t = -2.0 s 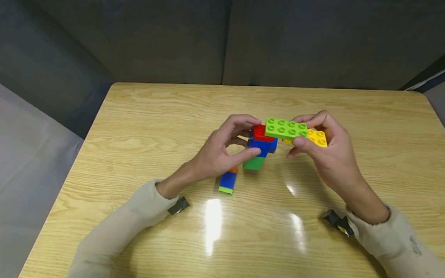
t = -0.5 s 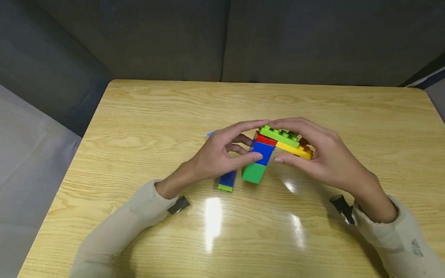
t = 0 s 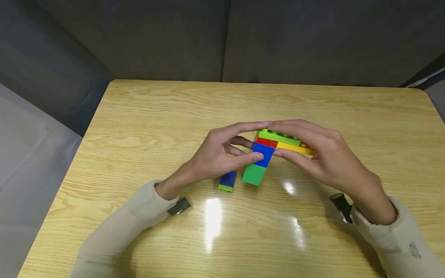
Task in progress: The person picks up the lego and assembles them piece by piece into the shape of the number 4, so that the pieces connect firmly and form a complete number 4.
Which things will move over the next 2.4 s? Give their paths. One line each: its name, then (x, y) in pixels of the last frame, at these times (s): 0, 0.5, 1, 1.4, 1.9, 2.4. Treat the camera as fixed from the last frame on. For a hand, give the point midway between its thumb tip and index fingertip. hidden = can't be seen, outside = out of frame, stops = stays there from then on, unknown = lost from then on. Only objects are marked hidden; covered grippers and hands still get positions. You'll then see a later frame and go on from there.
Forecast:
red, blue and green brick stack: (259, 159) (258, 153) (260, 152) (262, 148) (238, 141) (219, 137)
joined lime and yellow plates: (286, 143) (266, 126) (266, 126) (269, 121) (258, 119) (231, 109)
left hand: (266, 144) (264, 134) (265, 134) (265, 127) (243, 117) (224, 110)
right hand: (277, 142) (266, 153) (271, 150) (271, 149) (268, 140) (248, 161)

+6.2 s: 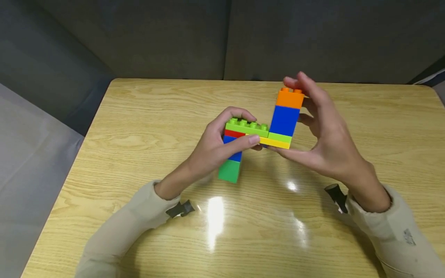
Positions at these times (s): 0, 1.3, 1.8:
red, blue and green brick stack: (232, 156) (270, 148) (251, 139)
joined lime and yellow plates: (257, 134) (257, 126) (234, 115)
orange, blue and lime brick stack: (286, 117) (244, 104) (213, 97)
left hand: (260, 130) (264, 122) (235, 109)
right hand: (292, 114) (261, 116) (274, 128)

